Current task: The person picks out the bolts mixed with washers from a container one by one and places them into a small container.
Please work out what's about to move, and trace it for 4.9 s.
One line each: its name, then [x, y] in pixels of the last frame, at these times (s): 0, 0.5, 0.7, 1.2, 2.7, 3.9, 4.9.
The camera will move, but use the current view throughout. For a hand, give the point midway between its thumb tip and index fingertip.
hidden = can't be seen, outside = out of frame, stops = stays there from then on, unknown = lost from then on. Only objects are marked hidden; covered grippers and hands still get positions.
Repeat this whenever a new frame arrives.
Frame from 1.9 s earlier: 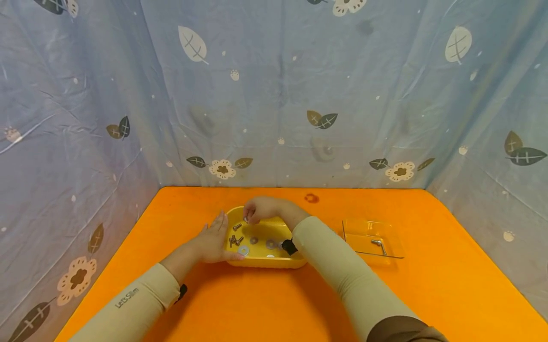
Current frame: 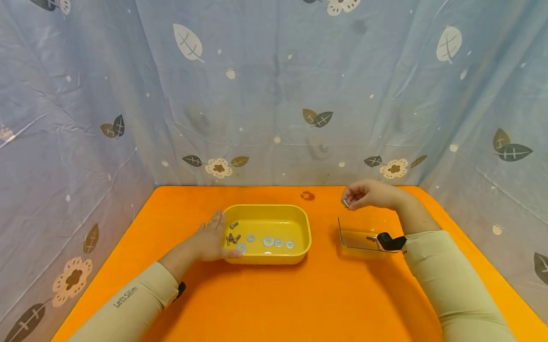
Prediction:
short silver bolt: [346, 203] [356, 215] [360, 218] [362, 222] [354, 234] stops
right hand: [349, 206] [361, 217] [362, 218] [363, 223] [360, 220] [286, 192] [240, 207]

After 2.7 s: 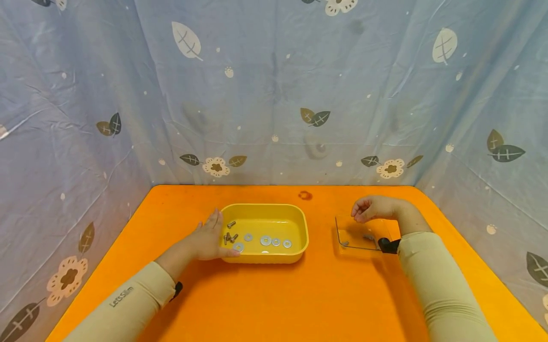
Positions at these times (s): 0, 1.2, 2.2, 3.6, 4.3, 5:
right hand: [357, 220] [284, 192] [237, 206] [231, 223] [238, 228] [237, 228]

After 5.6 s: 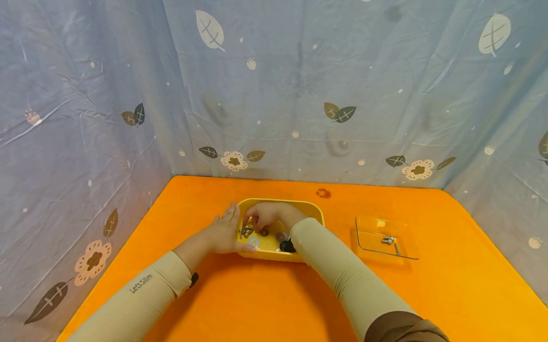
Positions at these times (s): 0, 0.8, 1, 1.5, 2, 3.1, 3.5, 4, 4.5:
short silver bolt: [250, 224] [252, 227] [251, 224] [258, 206] [290, 196] [379, 218] [382, 221] [383, 224] [386, 228]
right hand: [251, 230] [254, 230] [253, 225] [259, 212] [291, 199] [377, 217] [379, 220] [380, 224] [380, 225]

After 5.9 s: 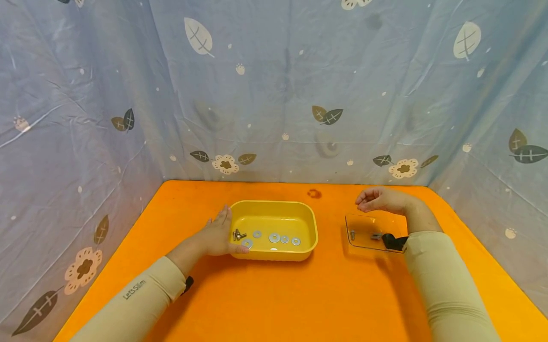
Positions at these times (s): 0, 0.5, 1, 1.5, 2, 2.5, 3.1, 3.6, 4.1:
right hand: [361, 207] [327, 190] [289, 194] [255, 212] [244, 221] [242, 230] [243, 237] stops

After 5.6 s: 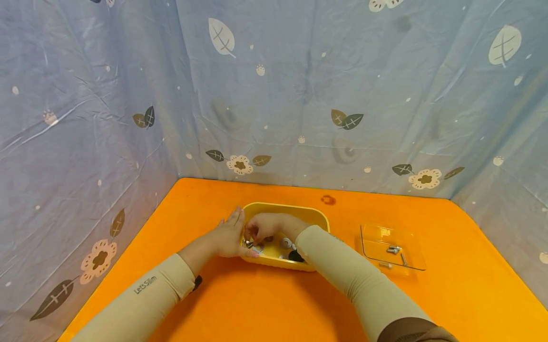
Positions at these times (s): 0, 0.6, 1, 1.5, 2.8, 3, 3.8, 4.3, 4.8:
short silver bolt: [249, 239] [257, 235] [259, 233] [257, 238] [260, 239] [259, 236] [291, 212] [336, 209] [373, 216]
right hand: [253, 244] [264, 236] [260, 236] [260, 242] [261, 241] [261, 236] [290, 215] [334, 212] [370, 218]

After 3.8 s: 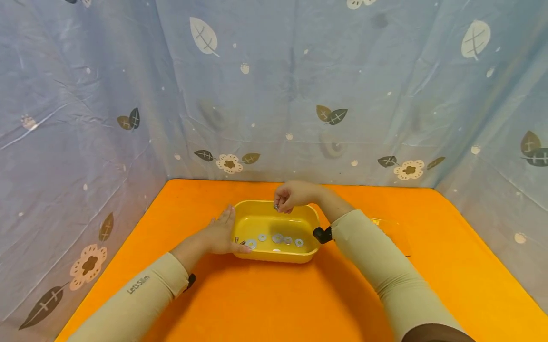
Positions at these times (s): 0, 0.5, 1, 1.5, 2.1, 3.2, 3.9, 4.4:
short silver bolt: [277, 206] [318, 201] [355, 207] [363, 219] [360, 241] stops
right hand: [279, 211] [321, 206] [356, 210] [366, 224] [365, 221] [283, 203] [254, 217] [249, 224]

